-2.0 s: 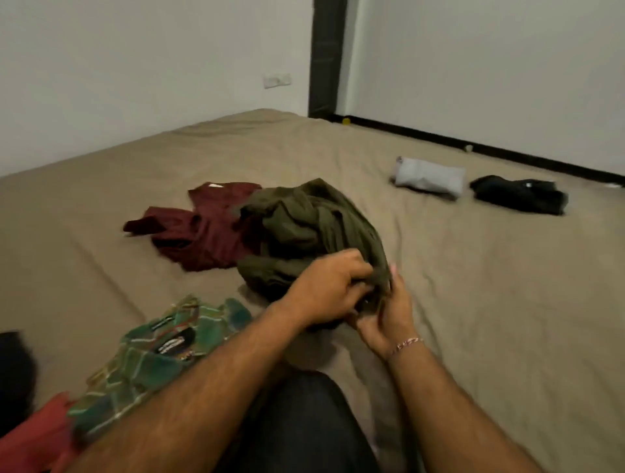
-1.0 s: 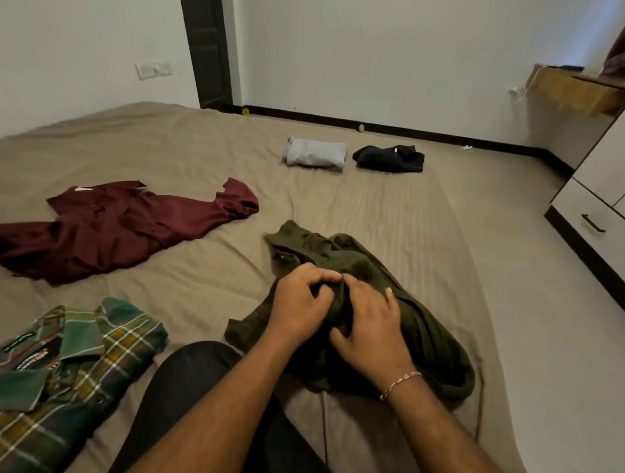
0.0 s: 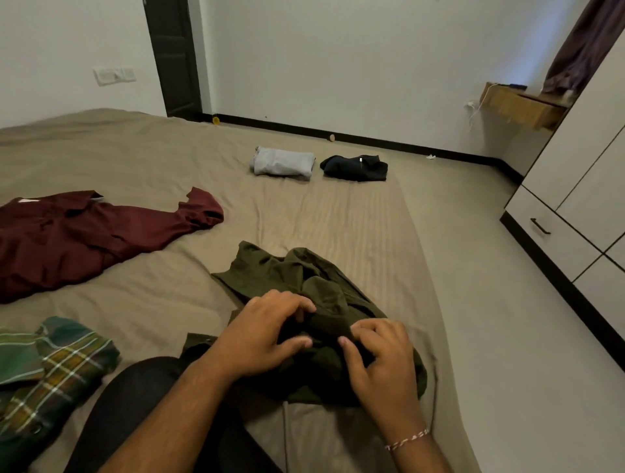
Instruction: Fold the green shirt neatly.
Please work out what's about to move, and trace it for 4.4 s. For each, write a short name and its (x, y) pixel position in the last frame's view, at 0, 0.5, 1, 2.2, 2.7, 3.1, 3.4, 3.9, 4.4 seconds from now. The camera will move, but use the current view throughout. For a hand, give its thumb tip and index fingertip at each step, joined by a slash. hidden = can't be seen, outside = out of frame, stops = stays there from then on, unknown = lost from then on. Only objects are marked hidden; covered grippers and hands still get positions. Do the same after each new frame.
olive green shirt: (317, 322) (317, 336) (317, 338) (315, 342) (325, 304) (381, 16) (375, 152) (401, 250) (346, 453)
left hand: (309, 336)/(313, 314) (270, 285)/(273, 285) (228, 297)/(240, 296) (230, 296)/(235, 281) (234, 198)/(228, 202) outside outside outside (316, 356)/(322, 343)
right hand: (343, 337)/(345, 339) (395, 320)/(388, 307) (414, 325)/(414, 319) (414, 333)/(413, 328) (449, 224)/(441, 224) outside outside outside (377, 385)/(381, 380)

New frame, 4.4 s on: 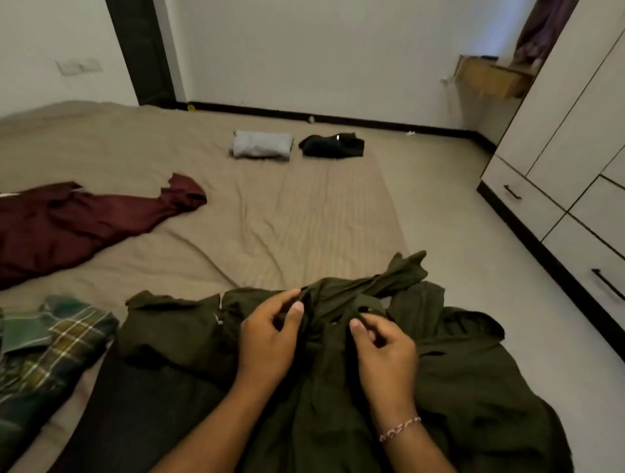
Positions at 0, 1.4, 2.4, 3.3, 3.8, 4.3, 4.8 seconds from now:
olive green shirt: (327, 375) (317, 397) (324, 374) (331, 386) (331, 387) (327, 389) (325, 386)
left hand: (297, 302)/(302, 292) (318, 332)/(321, 330) (281, 294)/(278, 281) (312, 317)/(309, 304) (323, 320)/(326, 306) (321, 328)/(323, 330) (319, 330)/(321, 331)
right hand: (352, 322)/(354, 316) (324, 333)/(323, 333) (372, 298)/(372, 294) (352, 317)/(356, 311) (333, 333)/(338, 324) (336, 332)/(342, 325) (330, 334)/(335, 322)

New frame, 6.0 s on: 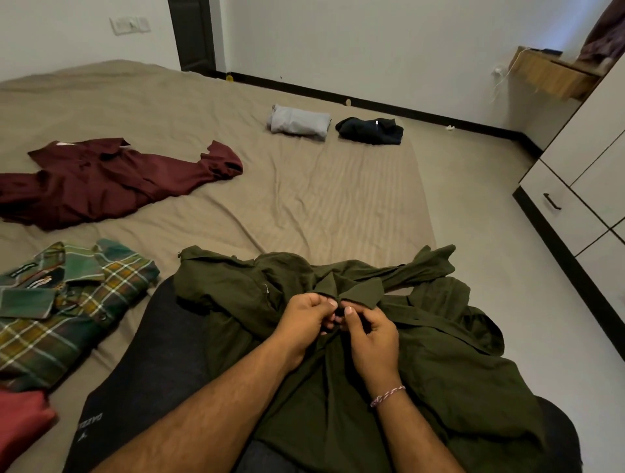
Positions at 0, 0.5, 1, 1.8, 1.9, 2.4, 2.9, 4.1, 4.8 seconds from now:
olive green shirt: (340, 356) (341, 365) (338, 362) (334, 366) (333, 366) (330, 367) (329, 368) (338, 340) (348, 336)
left hand: (333, 303)/(340, 308) (339, 308)/(343, 316) (336, 315)/(339, 326) (337, 316)/(341, 328) (337, 321)/(342, 330) (336, 329)/(339, 332) (342, 325)/(342, 327) (324, 253)/(330, 252) (336, 300)/(343, 290)
right hand: (348, 311)/(343, 302) (344, 324)/(347, 315) (341, 327)/(351, 338) (339, 328)/(347, 331) (339, 334)/(349, 334) (341, 334)/(348, 336) (346, 325)/(353, 342) (383, 265)/(398, 282) (369, 311)/(374, 322)

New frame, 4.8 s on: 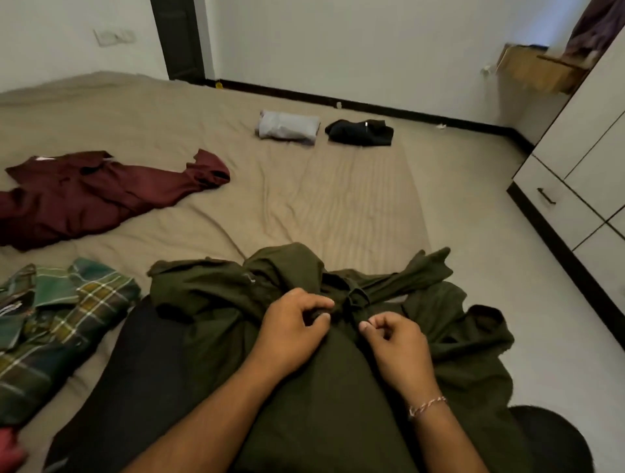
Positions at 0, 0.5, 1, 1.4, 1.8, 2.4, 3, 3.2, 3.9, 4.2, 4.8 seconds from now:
olive green shirt: (340, 351) (337, 355) (334, 354) (335, 357) (333, 358) (336, 358) (331, 354) (328, 355) (328, 359) stops
left hand: (326, 313)/(333, 302) (340, 328)/(347, 315) (329, 322)/(334, 311) (323, 320)/(325, 313) (329, 320)/(327, 310) (330, 325)/(330, 316) (329, 323)/(333, 319) (332, 322)/(335, 322) (324, 318)/(332, 324) (330, 321)/(336, 324) (325, 323)/(331, 330)
right hand: (362, 322)/(367, 335) (343, 330)/(347, 332) (341, 328)/(346, 322) (344, 326)/(348, 319) (340, 328)/(344, 318) (353, 334)/(344, 319) (337, 331)/(338, 315) (335, 330)/(336, 315) (332, 332)/(332, 317) (338, 331)/(338, 315) (331, 335)/(332, 320)

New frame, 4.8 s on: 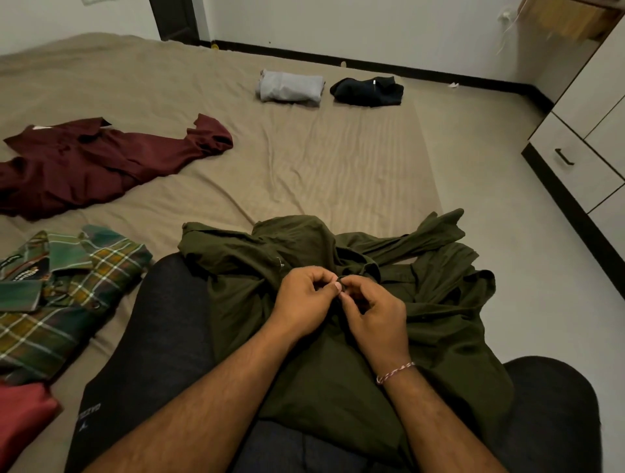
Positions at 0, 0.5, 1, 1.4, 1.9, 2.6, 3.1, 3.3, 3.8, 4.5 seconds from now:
olive green shirt: (340, 322) (339, 323) (351, 324) (340, 324) (373, 193) (356, 274) (357, 273) (352, 275) (353, 276) (359, 269)
left hand: (337, 283)/(342, 290) (339, 284)/(342, 286) (353, 296)/(357, 277) (307, 260)/(311, 255) (351, 39)/(367, 22) (318, 254)/(319, 252) (330, 249)/(325, 250) (315, 260)/(314, 258) (306, 244)/(316, 233) (341, 281)/(347, 266)
right hand: (342, 295)/(344, 280) (346, 290)/(346, 278) (367, 273)/(363, 274) (367, 293)/(364, 293) (468, 37)/(477, 39) (377, 279)/(381, 286) (382, 284)/(378, 273) (385, 287)/(383, 274) (387, 275)/(377, 279) (354, 290)/(358, 288)

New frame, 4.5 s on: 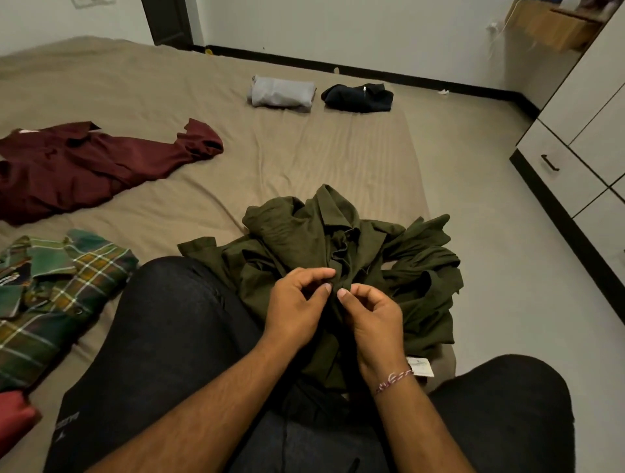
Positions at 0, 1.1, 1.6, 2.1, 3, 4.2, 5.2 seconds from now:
olive green shirt: (344, 273) (336, 278) (333, 273) (333, 271) (335, 274) (335, 276) (356, 207)
left hand: (326, 285)/(332, 271) (323, 289)/(329, 282) (324, 285)/(316, 269) (317, 287)/(310, 272) (314, 289)/(318, 274) (317, 309)/(320, 285) (328, 57)/(335, 48)
right hand: (338, 294)/(343, 292) (349, 301)/(339, 288) (332, 294)/(334, 285) (327, 293)/(324, 282) (323, 295)/(325, 286) (346, 283)/(343, 274) (433, 91)/(437, 100)

